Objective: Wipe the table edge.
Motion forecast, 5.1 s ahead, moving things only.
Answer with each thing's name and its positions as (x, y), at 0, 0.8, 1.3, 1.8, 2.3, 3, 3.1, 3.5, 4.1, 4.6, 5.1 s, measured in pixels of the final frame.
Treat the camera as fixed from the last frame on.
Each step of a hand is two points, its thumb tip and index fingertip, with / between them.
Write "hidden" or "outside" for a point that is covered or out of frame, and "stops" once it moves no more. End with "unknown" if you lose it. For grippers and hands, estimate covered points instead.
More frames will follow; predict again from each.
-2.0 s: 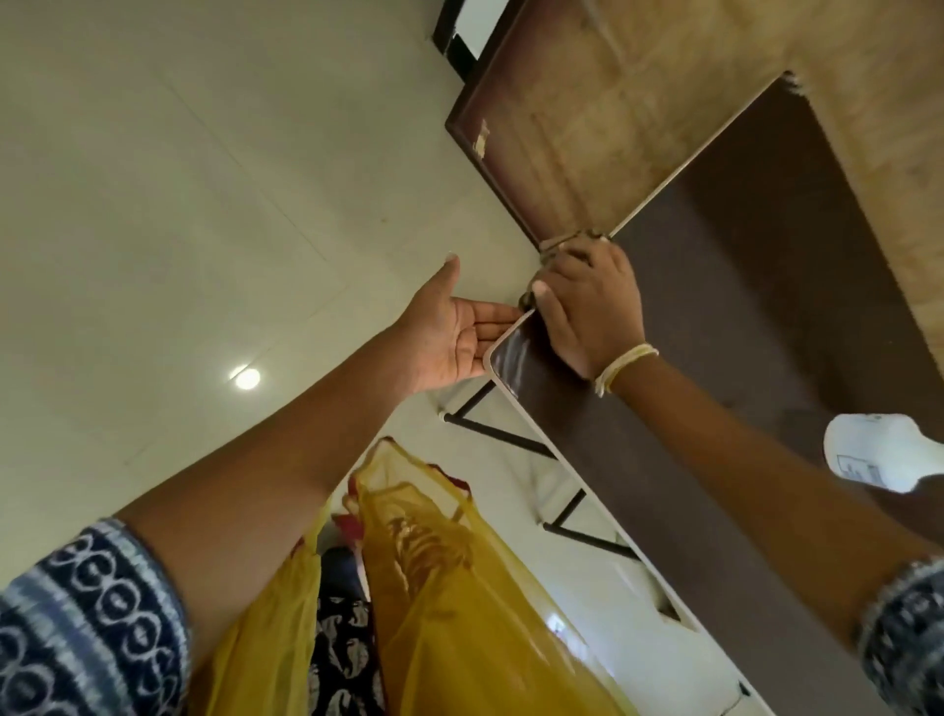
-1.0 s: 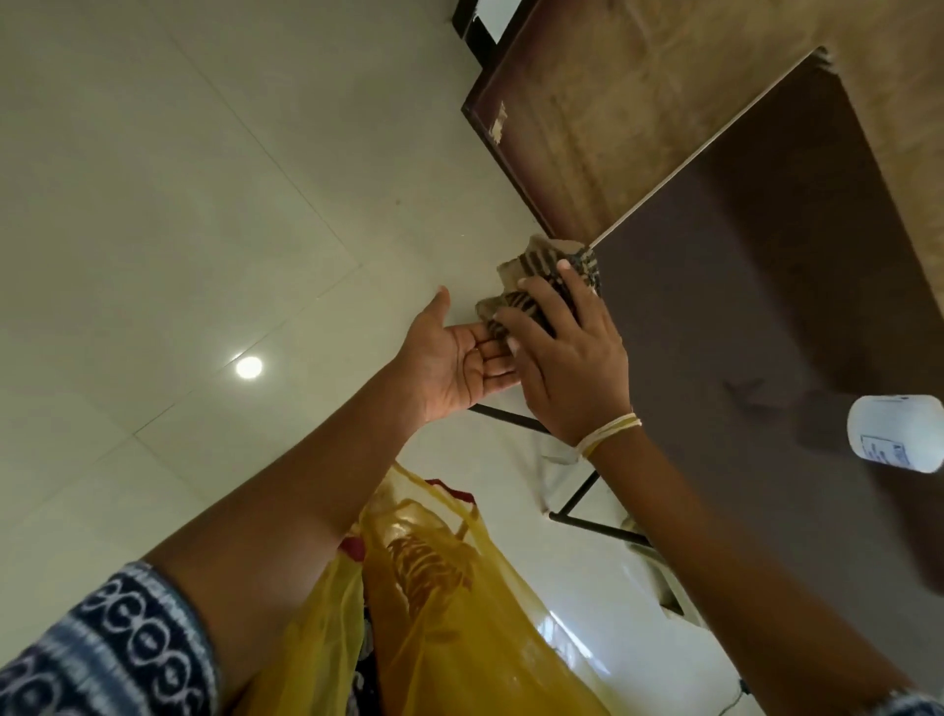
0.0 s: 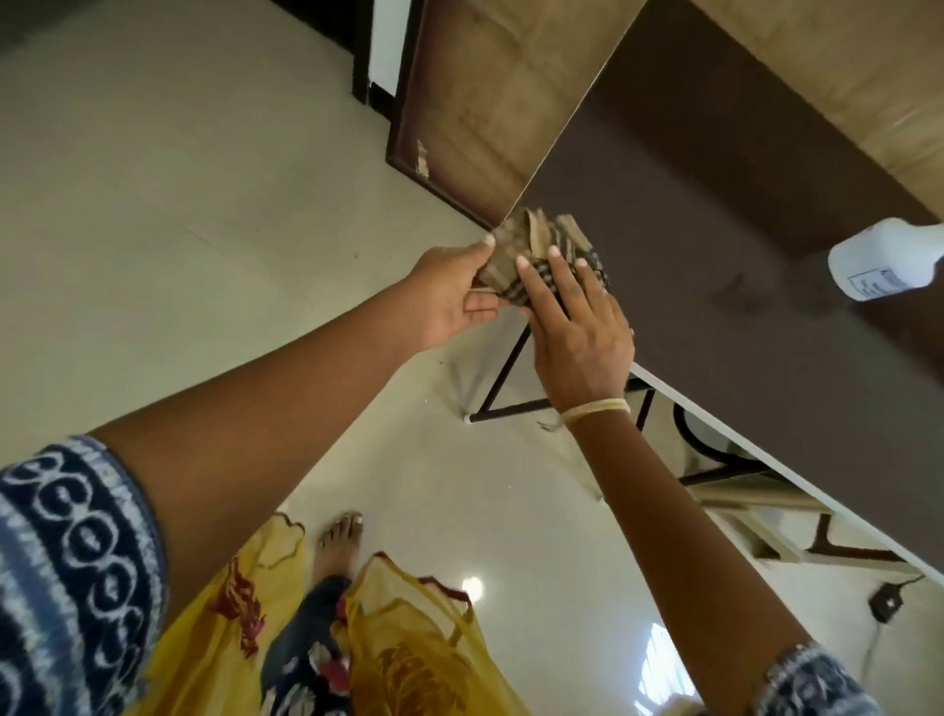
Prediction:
checked brown cloth: (540, 255) (545, 271) (546, 259) (551, 223) (533, 242) (609, 120) (618, 106) (630, 77) (663, 43) (655, 28) (649, 30)
left hand: (492, 239)/(506, 260) (499, 263)/(501, 270) (480, 288)/(494, 271) (466, 270)/(496, 260) (500, 233)/(505, 230) (577, 119)/(573, 124) (587, 98)/(585, 103) (611, 55)/(620, 48) (630, 40)/(624, 25) (632, 25)/(633, 15) (632, 27)/(633, 32)
right hand: (542, 312)/(542, 269) (556, 314)/(557, 283) (531, 298)/(539, 259) (521, 157)/(523, 169) (508, 198)/(503, 203) (593, 67)/(586, 78) (600, 58)/(592, 68) (619, 28)/(610, 40) outside/(685, 13) outside (649, 3)/outside

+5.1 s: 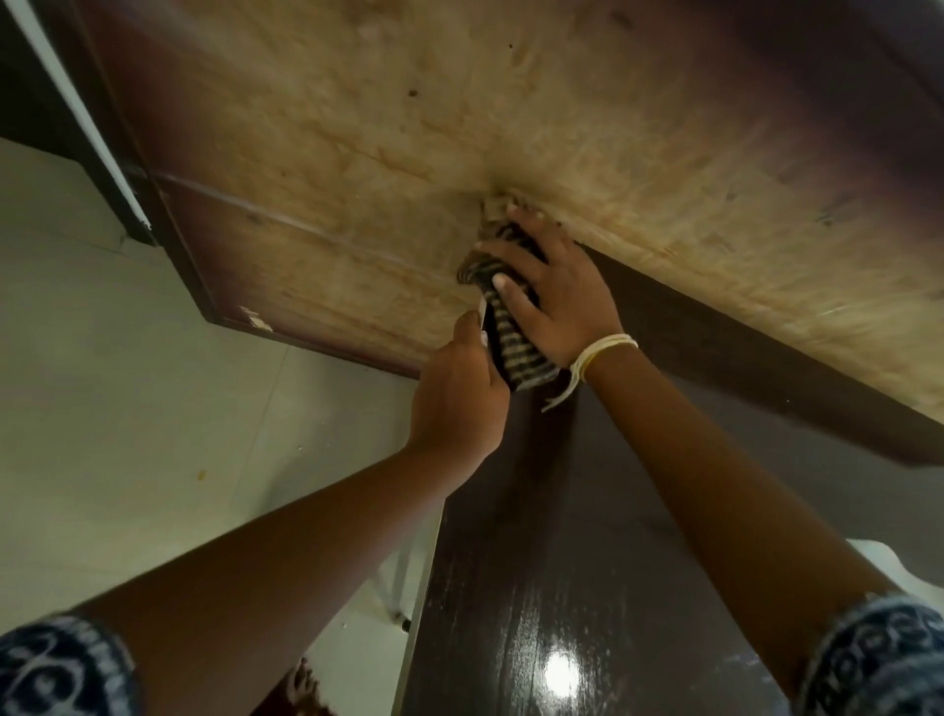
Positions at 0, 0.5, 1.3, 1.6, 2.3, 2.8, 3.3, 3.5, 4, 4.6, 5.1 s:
checked brown cloth: (510, 303) (659, 316) (666, 330) (573, 309) (749, 366) (696, 345) (792, 384) (832, 402) (849, 411) (853, 416) (813, 449)
left hand: (483, 337)/(488, 321) (475, 335)/(475, 316) (471, 333)/(470, 312) (465, 331)/(468, 318) (480, 367)/(514, 313) (677, 352)/(677, 311) (706, 384)/(715, 337) (726, 390)/(752, 342) (805, 386)/(800, 350) (795, 380)/(798, 350) (788, 465)/(786, 436)
right hand: (501, 275)/(487, 242) (670, 279)/(676, 287) (685, 301)/(691, 296) (529, 290)/(554, 239) (746, 348)/(756, 320) (682, 321)/(682, 290) (799, 366)/(792, 345) (840, 383)/(831, 364) (854, 385)/(851, 380) (860, 390)/(858, 376) (797, 464)/(795, 428)

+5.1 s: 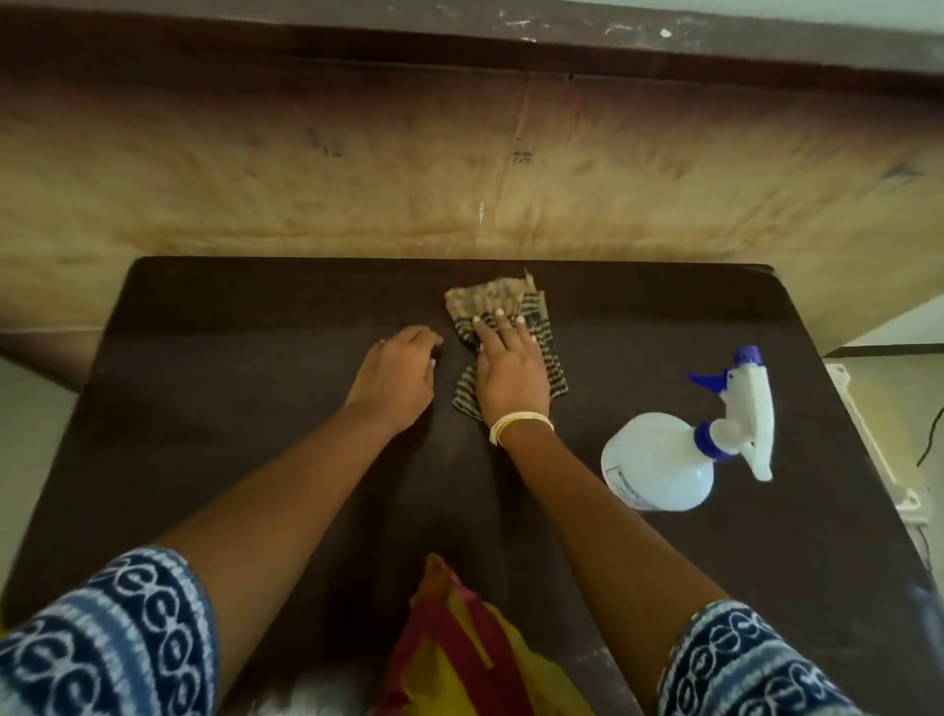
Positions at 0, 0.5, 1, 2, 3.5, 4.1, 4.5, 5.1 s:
checked brown cloth: (501, 340) (438, 596) outside outside outside outside outside outside
left hand: (426, 361)/(435, 337) (342, 675)/(347, 612) outside outside outside (919, 695)/(910, 630) (888, 650)/(877, 595) (887, 650)/(880, 602)
right hand: (483, 359)/(480, 327) (410, 618)/(405, 564) outside outside outside outside outside outside

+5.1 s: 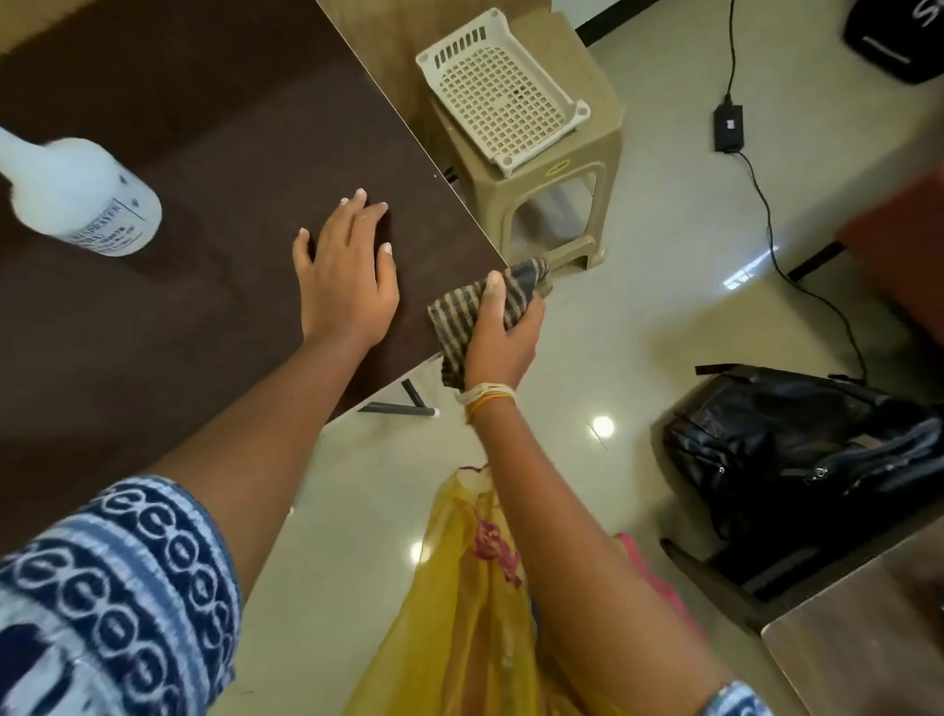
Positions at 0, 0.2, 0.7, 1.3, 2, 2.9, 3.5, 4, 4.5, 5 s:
checked brown cloth: (479, 313) (417, 356) (468, 308) (456, 237) (424, 200) (319, 67) outside outside (270, 2) outside
left hand: (379, 245)/(375, 207) (375, 244)/(375, 208) (372, 243)/(376, 206) (373, 244)/(376, 205) (376, 241)/(373, 208) (260, 38)/(245, 21) (250, 17)/(234, 5) (251, 23)/(234, 6) (250, 20)/(235, 7) (251, 14)/(236, 10)
right hand: (495, 276)/(503, 275) (437, 318)/(458, 317) (469, 267)/(489, 269) (392, 199)/(414, 200) (372, 148)/(400, 166) outside/(301, 30) outside outside outside outside

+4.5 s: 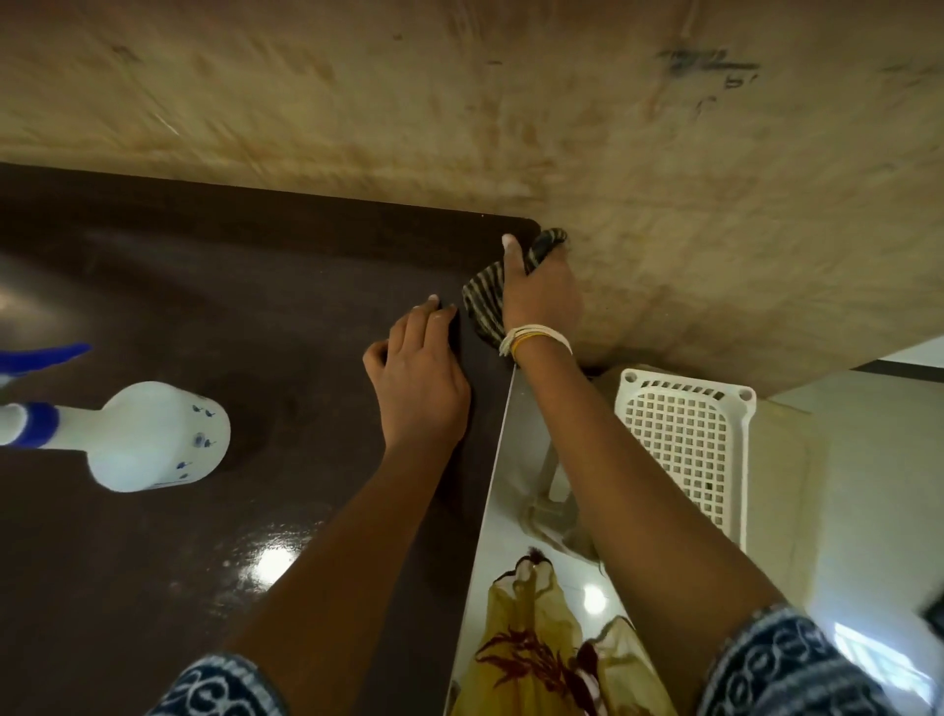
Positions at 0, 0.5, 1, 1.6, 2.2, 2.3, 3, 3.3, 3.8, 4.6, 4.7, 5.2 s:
checked brown cloth: (501, 292) (458, 253) (453, 245) (302, 239) (257, 233) (309, 237) (299, 240) (345, 231) (317, 262) (281, 554) (274, 594) (220, 678)
left hand: (441, 347)/(447, 310) (443, 350)/(446, 313) (323, 290)/(310, 262) (258, 278)/(244, 262) (258, 280)/(245, 264) (259, 278)/(246, 261) (258, 282)/(245, 261) (258, 280)/(247, 261) (267, 358)/(277, 327) (135, 660)/(166, 611) (117, 677)/(143, 627) outside
right hand: (509, 229)/(543, 240) (417, 203)/(462, 221) (413, 201)/(461, 224) (247, 191)/(289, 198) (221, 193)/(250, 185) (265, 194)/(298, 192) (257, 198)/(283, 187) (327, 245)/(304, 205) (300, 299)/(282, 252) (265, 600)/(235, 532) (257, 635)/(227, 564) (167, 700)/(191, 620)

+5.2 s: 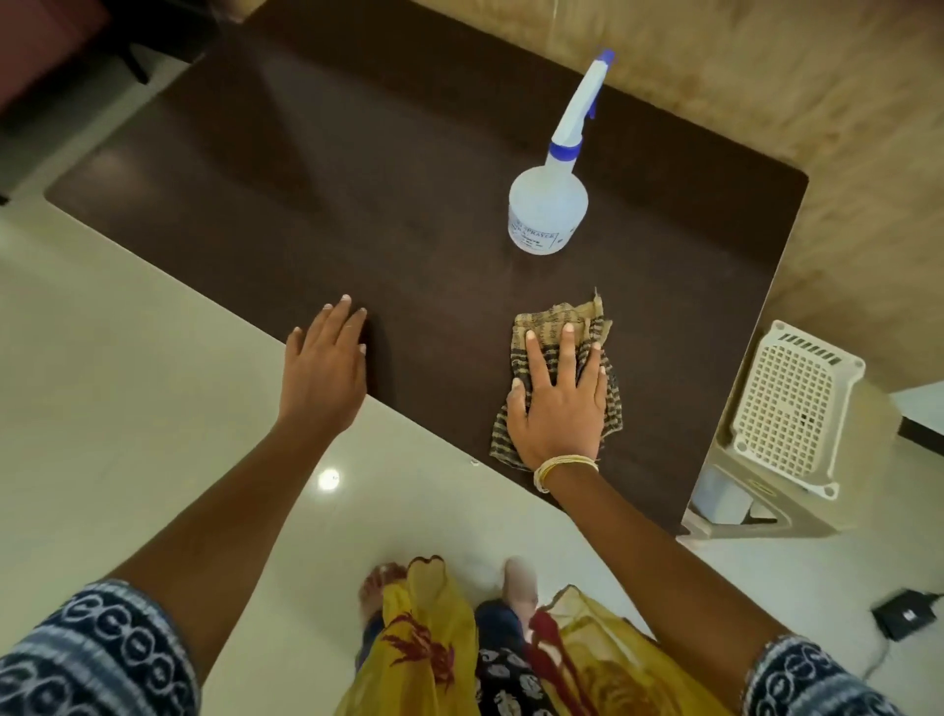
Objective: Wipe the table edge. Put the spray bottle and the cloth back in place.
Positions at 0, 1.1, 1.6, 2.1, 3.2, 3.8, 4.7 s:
checked brown cloth: (558, 376) (393, 295) (316, 247) (192, 284) (153, 432) (354, 476) (619, 397)
left hand: (351, 342)/(350, 312) (236, 284)/(240, 250) (182, 264)/(193, 235) (144, 286)/(165, 246) (135, 359)/(161, 348) (334, 390)/(356, 369) (600, 332)/(592, 316)
right hand: (516, 380)/(533, 338) (355, 290)/(392, 256) (277, 250)/(303, 210) (166, 292)/(175, 271) (214, 433)/(206, 415) (359, 502)/(411, 488) (657, 413)/(667, 411)

